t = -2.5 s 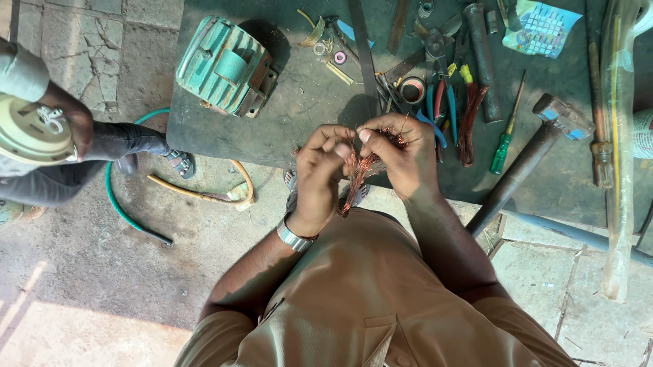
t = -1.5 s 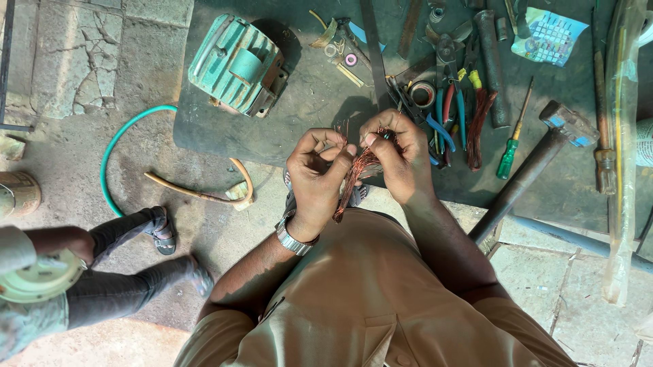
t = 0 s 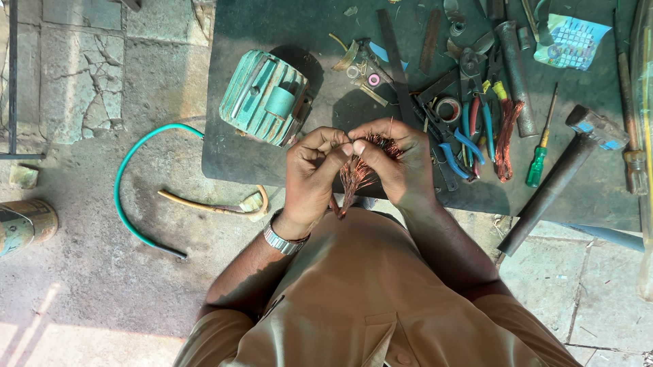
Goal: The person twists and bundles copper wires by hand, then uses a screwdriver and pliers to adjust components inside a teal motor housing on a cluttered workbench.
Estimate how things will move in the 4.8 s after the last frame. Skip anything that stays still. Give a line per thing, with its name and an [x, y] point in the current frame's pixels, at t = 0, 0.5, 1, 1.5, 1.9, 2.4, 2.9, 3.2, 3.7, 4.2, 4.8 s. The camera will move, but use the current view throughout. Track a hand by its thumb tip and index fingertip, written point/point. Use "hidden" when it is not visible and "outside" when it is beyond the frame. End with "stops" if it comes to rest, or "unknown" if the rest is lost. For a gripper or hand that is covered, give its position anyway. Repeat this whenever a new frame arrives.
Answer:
copper wire bundle: [359, 168] [358, 160] [357, 159] [359, 153] [366, 153] [359, 151] [357, 157] stops
left hand: [348, 147]/[351, 146] [342, 139]/[340, 137] [348, 142]/[346, 135] [344, 134]/[347, 127] [355, 138]/[355, 128] [333, 127]/[336, 120] [344, 135]/[349, 124] [349, 136]/[350, 128] [350, 136]/[352, 130] [348, 138]/[351, 133] [346, 138]/[344, 137]
right hand: [358, 146]/[357, 136] [368, 133]/[365, 135] [358, 132]/[356, 127] [357, 128]/[369, 132] [367, 127]/[366, 123] [376, 123]/[371, 118] [359, 131]/[360, 111] [357, 133]/[361, 116] [358, 134]/[362, 114] [359, 134]/[363, 128] [357, 137]/[356, 129]

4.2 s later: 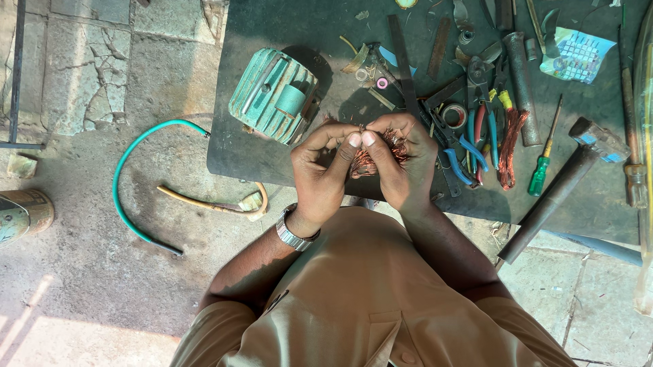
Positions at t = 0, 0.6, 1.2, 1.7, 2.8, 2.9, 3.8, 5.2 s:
copper wire bundle: [367, 161] [364, 161] [363, 162] [364, 164] [363, 164] [363, 164] [453, 167] [350, 185]
left hand: [358, 139]/[362, 134] [356, 139]/[355, 138] [351, 144]/[350, 141] [352, 146]/[350, 142] [353, 148]/[352, 143] [353, 147]/[353, 142] [441, 161]/[458, 145] [252, 162]/[282, 140]
right hand: [370, 136]/[373, 130] [367, 138]/[366, 131] [362, 140]/[367, 124] [363, 140]/[368, 128] [360, 143]/[356, 130] [360, 144]/[357, 130] [465, 150]/[462, 117] [376, 163]/[367, 130]

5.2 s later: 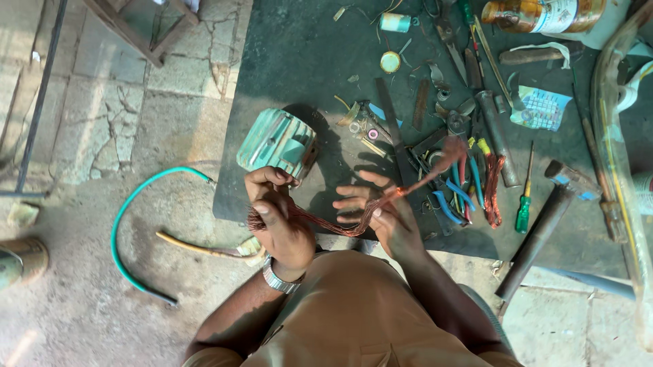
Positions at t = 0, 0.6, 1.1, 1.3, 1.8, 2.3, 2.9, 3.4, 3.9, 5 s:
copper wire bundle: [347, 226] [307, 169] [285, 155] [269, 162] [315, 162] [390, 167] [408, 179] [462, 157] [559, 166] [498, 157]
copper wire bundle: [493, 190] [493, 190] [493, 190] [493, 190] [493, 190] [493, 190] [493, 190] [493, 190] [493, 190] [523, 175]
teal motor housing: [278, 146] [278, 146] [278, 146] [278, 146] [278, 146] [278, 146] [278, 146] [278, 146] [278, 146] [261, 140]
left hand: [258, 209]/[284, 186] [286, 155]/[301, 193] [269, 158]/[308, 159] [293, 176]/[291, 194] [305, 153]/[317, 188] [367, 166]/[358, 191] [388, 177]/[377, 203] [415, 178]/[408, 144] [390, 189]/[382, 153] [227, 112]/[243, 111]
right hand: [371, 205]/[362, 174] [323, 211]/[309, 212] [306, 209]/[293, 213] [301, 221]/[300, 228] [330, 228]/[335, 232] [355, 231]/[361, 219] [363, 234]/[360, 218] [398, 210]/[394, 204] [492, 200]/[510, 194] [516, 206]/[525, 198]

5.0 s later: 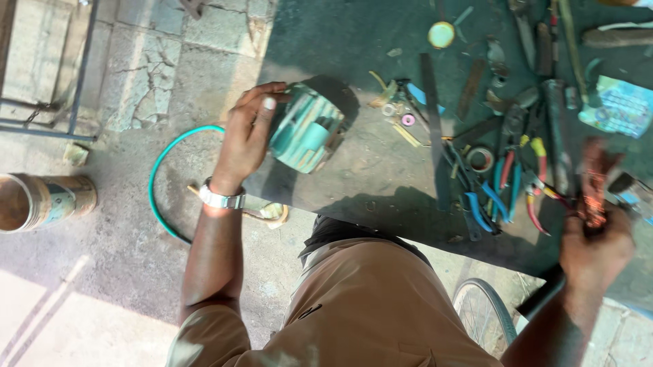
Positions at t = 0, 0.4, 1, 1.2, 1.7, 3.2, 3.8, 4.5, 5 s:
copper wire bundle: [595, 189] [532, 170] [539, 184] stops
teal motor housing: [306, 128] [304, 125] [266, 162] [257, 168] [256, 157] [307, 152] [307, 152] [325, 142] [332, 154]
left hand: [274, 97]/[290, 96] [325, 100]/[308, 98] [235, 189]/[237, 191] [219, 194]/[225, 197] [225, 168]/[228, 177] [279, 136]/[293, 138] [396, 325]/[423, 333] [346, 157]/[335, 101] [344, 178]/[338, 117]
right hand: [578, 222]/[591, 215] [501, 180]/[509, 169] [328, 172]/[329, 165] [309, 184]/[313, 170] [313, 182]/[316, 171] [349, 212]/[364, 192] [373, 162]/[371, 136] [489, 204]/[501, 188] [523, 118]/[525, 103]

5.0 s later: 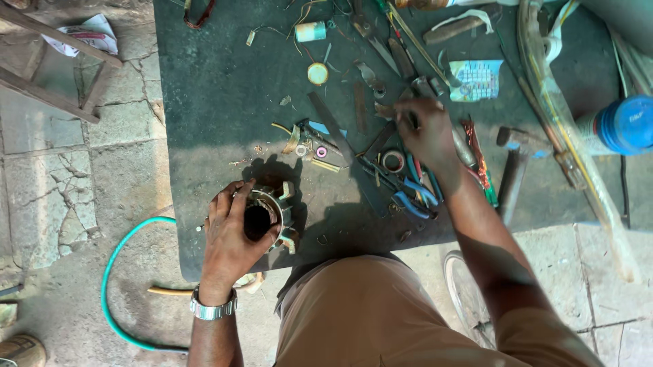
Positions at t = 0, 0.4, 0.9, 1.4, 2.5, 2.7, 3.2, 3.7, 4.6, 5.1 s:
teal motor housing: [257, 216] [260, 220] [260, 216] [262, 217] [263, 221] [262, 216] [254, 207] [238, 206] [254, 205] [256, 201]
green-handled screwdriver: [482, 168] [482, 168] [482, 168] [482, 168] [453, 176] [334, 218] [261, 232] [247, 249] [270, 250] [294, 246]
left hand: [278, 231]/[249, 182] [272, 233]/[249, 189] [267, 229]/[249, 185] [267, 228]/[249, 182] [290, 257]/[234, 194] [286, 249]/[238, 192] [256, 243]/[250, 179] [252, 253]/[246, 169] [286, 231]/[270, 176] [286, 230]/[271, 173]
right hand: [404, 121]/[400, 109] [391, 61]/[393, 42] [439, 92]/[436, 77] [509, 172]/[505, 164] [543, 179]/[519, 168] [418, 213]/[405, 194] [303, 255]/[317, 245] [261, 289]/[278, 275] [293, 258]/[303, 256] [333, 263]/[342, 259]

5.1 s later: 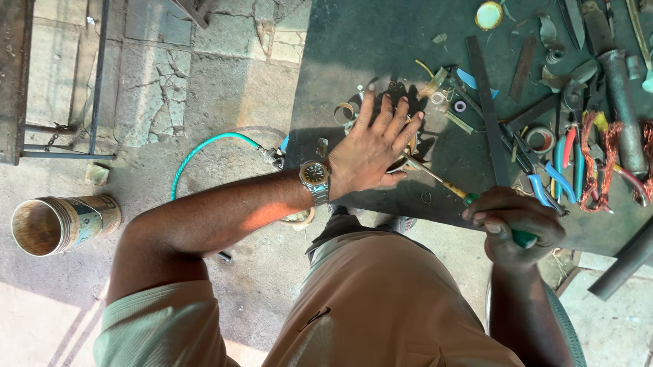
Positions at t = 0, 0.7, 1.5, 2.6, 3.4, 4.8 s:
green-handled screwdriver: [455, 190] [457, 192] [458, 192] [425, 182] [439, 174] [497, 188]
left hand: [405, 178]/[417, 112] [261, 210]/[273, 215] [318, 173]/[323, 144] [396, 163]/[410, 120] [398, 164]/[395, 90] [404, 139]/[395, 98]
right hand: [491, 221]/[488, 221] [485, 218]/[478, 213] [505, 216]/[497, 214] [447, 214]/[440, 206] [456, 168]/[433, 168] [611, 201]/[576, 211]

